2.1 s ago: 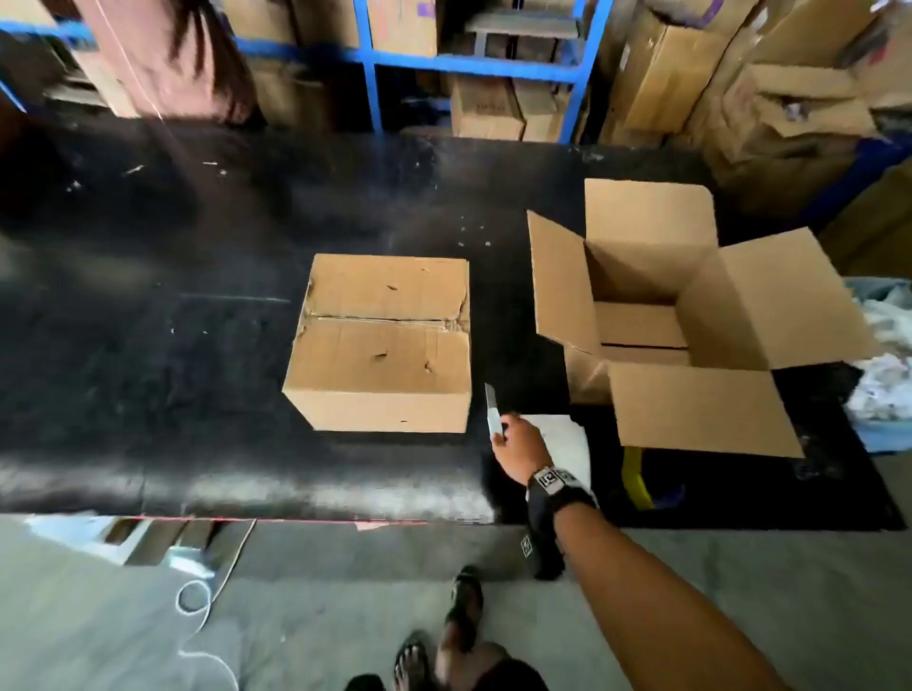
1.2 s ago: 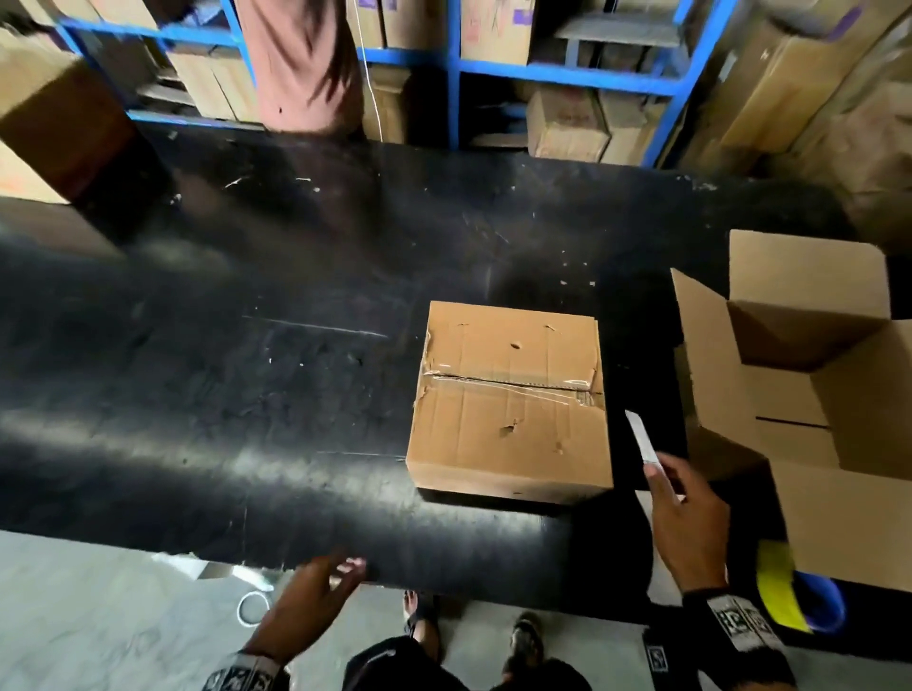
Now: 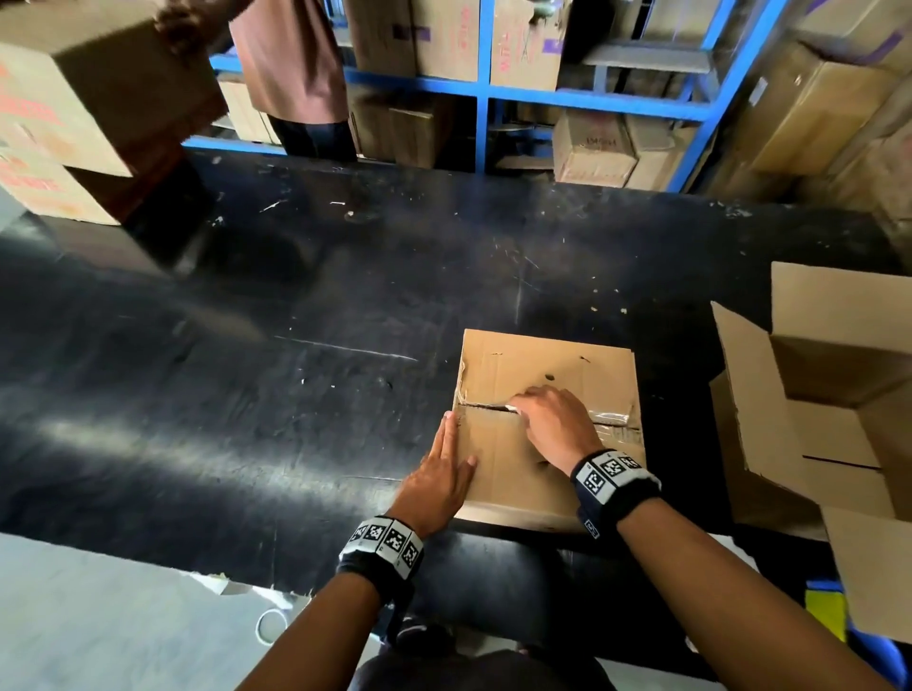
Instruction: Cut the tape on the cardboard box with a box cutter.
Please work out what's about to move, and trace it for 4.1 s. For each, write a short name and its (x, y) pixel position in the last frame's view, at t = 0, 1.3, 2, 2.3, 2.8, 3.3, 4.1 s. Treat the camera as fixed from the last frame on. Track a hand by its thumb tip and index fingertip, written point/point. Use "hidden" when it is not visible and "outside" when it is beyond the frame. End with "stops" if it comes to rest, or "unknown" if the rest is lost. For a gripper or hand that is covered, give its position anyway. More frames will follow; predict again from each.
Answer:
box cutter: (510, 407) (697, 416) (619, 421) (587, 423) (534, 426) (453, 404) (441, 440)
left hand: (475, 456)/(453, 413) (510, 461)/(483, 417) (510, 461)/(483, 412) (510, 461)/(482, 413) (465, 437)/(441, 400) (456, 453)/(465, 424) (458, 462)/(454, 425)
right hand: (538, 412)/(514, 411) (683, 425)/(683, 425) (657, 461)/(655, 461) (665, 464)/(663, 466) (535, 427)/(532, 426) (478, 413)/(475, 413) (467, 432)/(480, 438)

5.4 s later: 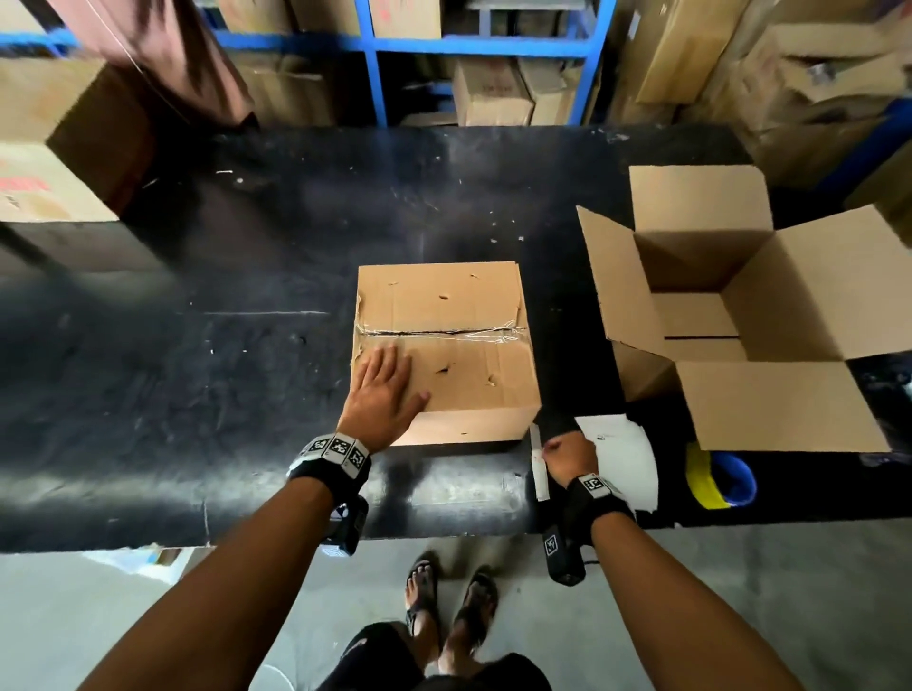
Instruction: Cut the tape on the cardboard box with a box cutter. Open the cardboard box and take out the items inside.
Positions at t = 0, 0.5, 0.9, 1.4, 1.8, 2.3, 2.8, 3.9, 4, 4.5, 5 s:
box cutter: (539, 463) (520, 452) (520, 452) (520, 452) (520, 452) (520, 452) (520, 452) (520, 452) (520, 452) (520, 452) hidden
worn cardboard box: (442, 349) (442, 350) (441, 349) (431, 355) (438, 385) (445, 376) (446, 369) (440, 363) (442, 365) (406, 375) (443, 372)
left hand: (425, 392)/(405, 353) (384, 352)/(363, 351) (372, 357)/(361, 365) (314, 353)/(356, 397) (393, 407)/(399, 397) (396, 406)/(396, 386) (448, 422)/(447, 389) (351, 389)/(327, 363) (356, 388)/(329, 367) (314, 393)/(307, 398) (357, 388)/(359, 391)
right hand: (541, 451)/(542, 453) (531, 351)/(529, 343) (537, 342)/(532, 341) (545, 357)/(527, 380) (491, 381)/(488, 376) (466, 317)/(464, 265) (438, 327)/(448, 261) (575, 285)/(568, 256) (591, 305)/(588, 282) (555, 343)/(557, 329) (532, 364)/(531, 348)

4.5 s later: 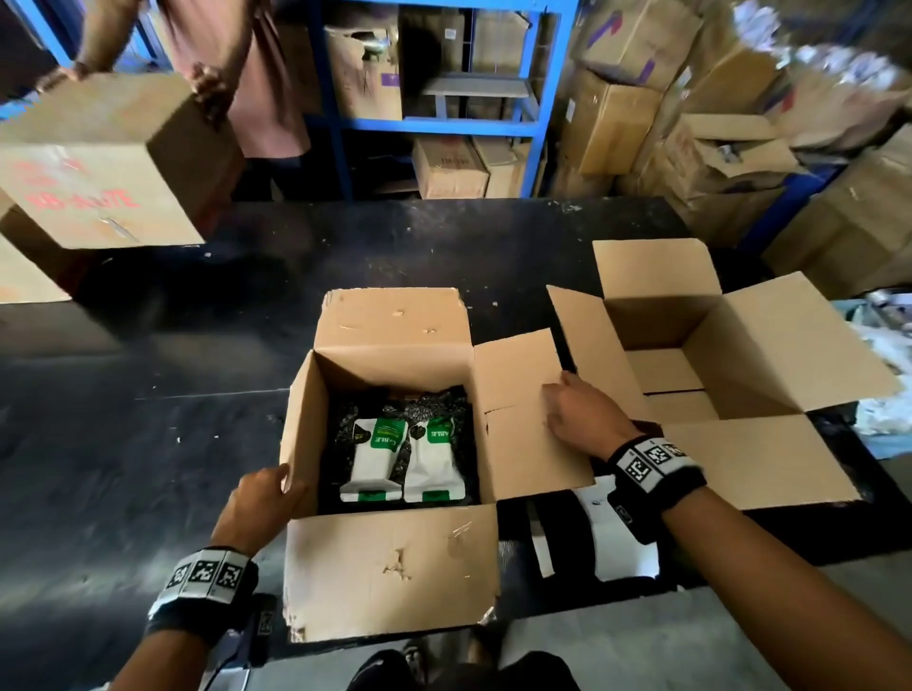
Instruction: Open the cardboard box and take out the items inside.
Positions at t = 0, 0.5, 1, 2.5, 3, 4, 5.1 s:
worn cardboard box: (399, 456) (437, 450) (436, 422) stops
white and green pouch: (373, 460) (373, 460) (373, 460) (436, 369) (523, 398) (761, 316) (659, 372)
white and green pouch: (433, 459) (433, 459) (433, 459) (497, 370) (641, 404) (802, 328) (699, 384)
left hand: (302, 485)/(293, 490) (352, 478)/(352, 479) (417, 387)/(399, 378) (430, 378)/(398, 353) (461, 375)/(420, 351) (683, 340)/(651, 326) (644, 391)/(594, 379)
right hand: (549, 416)/(548, 401) (527, 437)/(524, 420) (465, 386)/(477, 385) (458, 364)/(482, 341) (514, 356)/(532, 338) (709, 337)/(701, 320) (666, 391)/(666, 367)

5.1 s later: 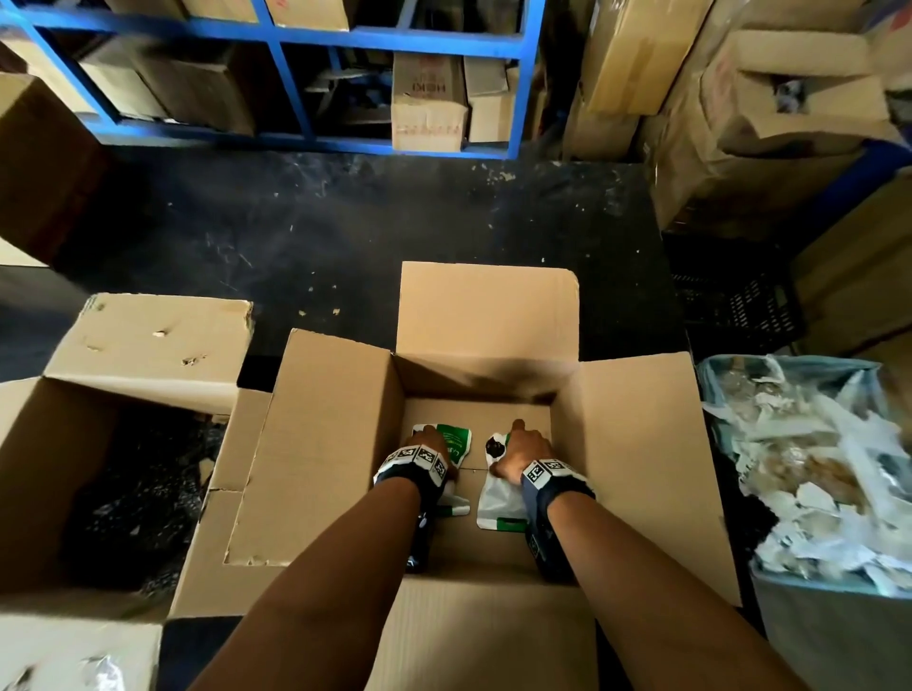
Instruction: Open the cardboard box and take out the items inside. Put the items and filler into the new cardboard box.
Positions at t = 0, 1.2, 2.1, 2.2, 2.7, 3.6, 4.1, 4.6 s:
black bubble wrap sheet: hidden (644, 674) (683, 604) (678, 583) (654, 565) (660, 596) (827, 662) (635, 436)
left hand: (466, 465)/(424, 431) (570, 531)/(532, 475) (700, 682)/(646, 552) (693, 670)/(637, 543) (651, 617)/(596, 528) (653, 593)/(646, 562) (843, 676)/(831, 618) (672, 485)/(627, 424)
right hand: (492, 471)/(516, 432) (629, 509)/(645, 477) (723, 571)/(735, 515) (704, 547)/(716, 488) (640, 496)/(643, 440) (688, 586)/(670, 568) (896, 686)/(867, 653) (658, 431)/(630, 394)

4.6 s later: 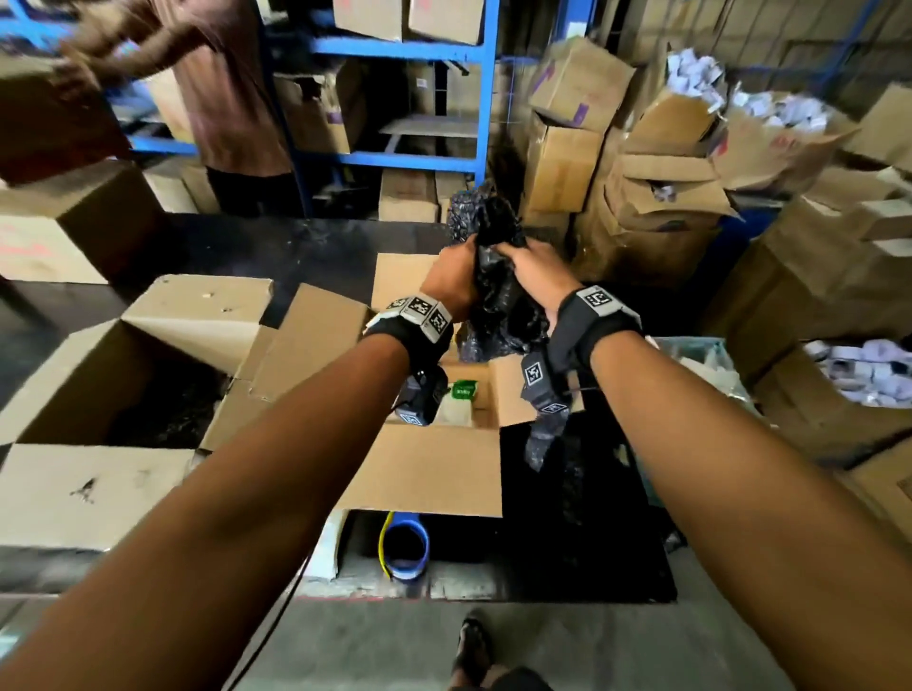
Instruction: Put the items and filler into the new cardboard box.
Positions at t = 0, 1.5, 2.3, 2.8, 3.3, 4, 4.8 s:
black bubble wrap sheet: (494, 278) (430, 382) (424, 387) stops
left hand: (499, 273)/(487, 266) (419, 416)/(406, 415) (422, 416)/(424, 390) (472, 510)/(475, 518) unknown
right hand: (487, 242)/(485, 247) (514, 397)/(505, 398) (488, 348)/(495, 336) (619, 446)/(608, 446) unknown

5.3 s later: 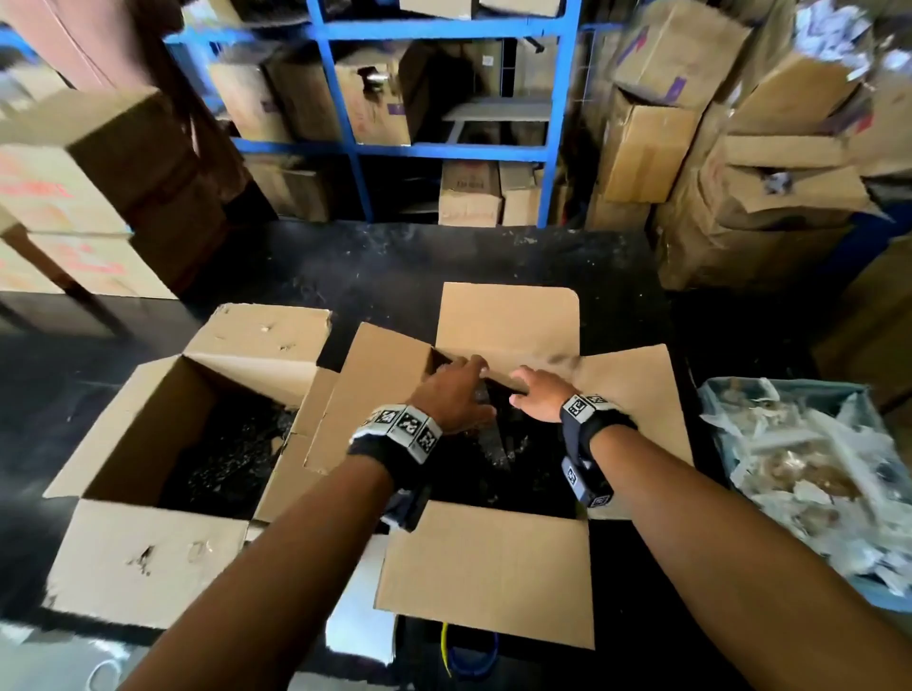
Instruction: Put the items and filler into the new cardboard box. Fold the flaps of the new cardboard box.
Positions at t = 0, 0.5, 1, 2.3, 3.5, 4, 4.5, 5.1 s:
black bubble wrap sheet: (492, 456) (493, 445) (489, 435) (459, 489) (459, 489) hidden hidden hidden
left hand: (491, 413)/(482, 372) (477, 453)/(488, 408) (465, 405)/(466, 404) (500, 446)/(487, 410) (341, 436)/(324, 405) (458, 493)/(455, 478) (407, 520)/(432, 484) (439, 468)/(426, 415)
right hand: (509, 396)/(513, 375) (497, 433)/(521, 401) (536, 421)/(536, 412) (610, 425)/(609, 410) (530, 495)/(535, 452) (552, 504)/(551, 462) (577, 558)/(566, 493) (547, 480)/(563, 428)

